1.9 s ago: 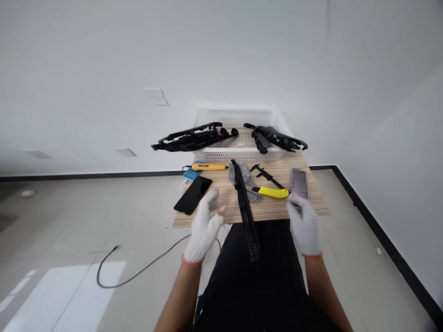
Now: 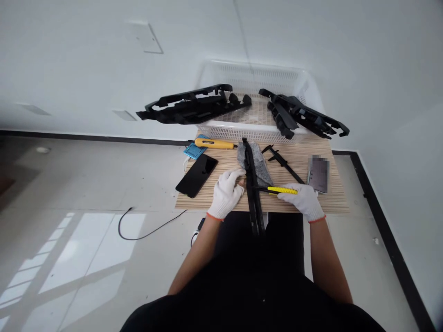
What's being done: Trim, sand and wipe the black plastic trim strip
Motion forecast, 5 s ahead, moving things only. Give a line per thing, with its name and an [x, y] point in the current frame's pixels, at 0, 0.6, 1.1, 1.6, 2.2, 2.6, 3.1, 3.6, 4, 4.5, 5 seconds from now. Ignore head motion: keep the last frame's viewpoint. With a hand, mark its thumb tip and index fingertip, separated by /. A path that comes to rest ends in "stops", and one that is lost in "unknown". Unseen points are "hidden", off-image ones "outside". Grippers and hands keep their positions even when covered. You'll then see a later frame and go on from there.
long black plastic trim strip: [253, 187] [253, 187] [253, 187] [253, 187] [248, 188] [247, 190] [248, 188] [240, 183] [243, 188] stops
yellow and black utility knife: [277, 190] [276, 186] [275, 188] [278, 188] [273, 188] [282, 186] [269, 192] [278, 183] [268, 176] stops
left hand: [238, 184]/[244, 173] [235, 185]/[244, 174] [237, 183]/[244, 173] [239, 181]/[243, 175] [255, 191]/[237, 166] [251, 182]/[239, 164] [250, 164]/[240, 169] [255, 157]/[251, 164] [245, 152]/[251, 157] unknown
right hand: [279, 191]/[282, 187] [276, 191]/[280, 188] [278, 190]/[281, 188] [281, 194]/[283, 192] [276, 194]/[277, 188] [285, 193]/[283, 190] [274, 196]/[273, 187] [280, 190]/[278, 182] [270, 180]/[271, 173] stops

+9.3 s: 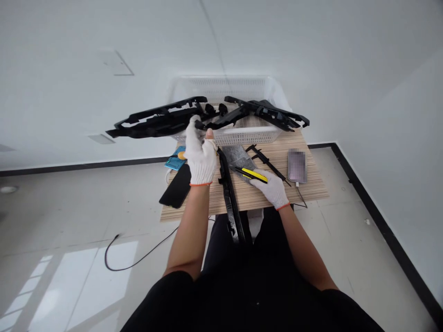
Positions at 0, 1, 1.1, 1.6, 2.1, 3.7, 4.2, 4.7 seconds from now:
long black plastic trim strip: [230, 196] [230, 196] [230, 196] [230, 203] [222, 198] [221, 195] [219, 193] [216, 179]
yellow and black utility knife: [251, 174] [250, 174] [250, 173] [254, 174] [254, 187] [255, 190] [253, 195] [259, 192]
right hand: [250, 180]/[252, 170] [251, 180]/[252, 170] [251, 180]/[253, 170] [255, 181]/[256, 172] [254, 195]/[255, 187] [254, 199]/[255, 189] [253, 201]/[255, 193] [258, 197]/[258, 188]

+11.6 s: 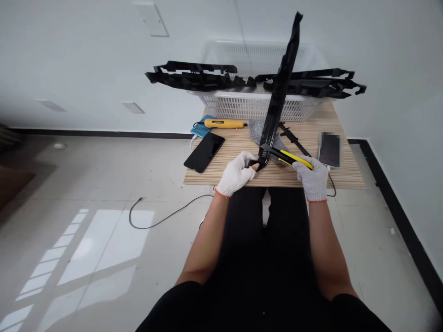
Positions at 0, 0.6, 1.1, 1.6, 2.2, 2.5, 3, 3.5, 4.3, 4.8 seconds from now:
long black plastic trim strip: hidden [285, 112] [280, 110] [267, 120] [253, 124] [253, 124] [253, 125] [253, 125] [249, 126] [248, 128]
yellow and black utility knife: [291, 159] [289, 160] [295, 158] [288, 163] [290, 166] [286, 169] [288, 165] [287, 167] [286, 166] [285, 174]
right hand: [293, 163]/[294, 157] [290, 165]/[292, 159] [295, 163]/[296, 158] [288, 167]/[290, 160] [290, 170]/[290, 162] [287, 171]/[288, 164] [289, 169]/[289, 162] [287, 170]/[288, 163] [287, 169]/[287, 163] [290, 177]/[285, 172]

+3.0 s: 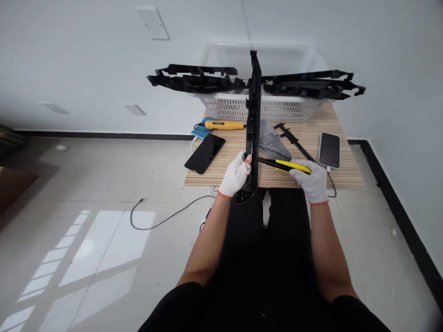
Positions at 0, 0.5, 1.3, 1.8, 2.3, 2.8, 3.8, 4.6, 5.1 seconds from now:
long black plastic trim strip: [253, 126] [254, 127] [250, 127] [248, 129] [242, 130] [248, 122] stops
yellow and black utility knife: [289, 166] [287, 168] [286, 167] [285, 175] [286, 172] [286, 169] [284, 165] [285, 165] [281, 162]
left hand: [251, 155]/[248, 163] [250, 155]/[251, 160] [251, 160]/[251, 156] [256, 143]/[251, 149] [257, 144]/[254, 155] [262, 132]/[258, 143] [254, 137]/[250, 148] stops
right hand: [289, 170]/[290, 163] [287, 171]/[289, 164] [287, 170]/[288, 164] [290, 178]/[285, 172] [292, 175]/[287, 172] [288, 173]/[286, 167] [285, 170]/[280, 162] [288, 172]/[283, 164] [289, 159]/[294, 151]

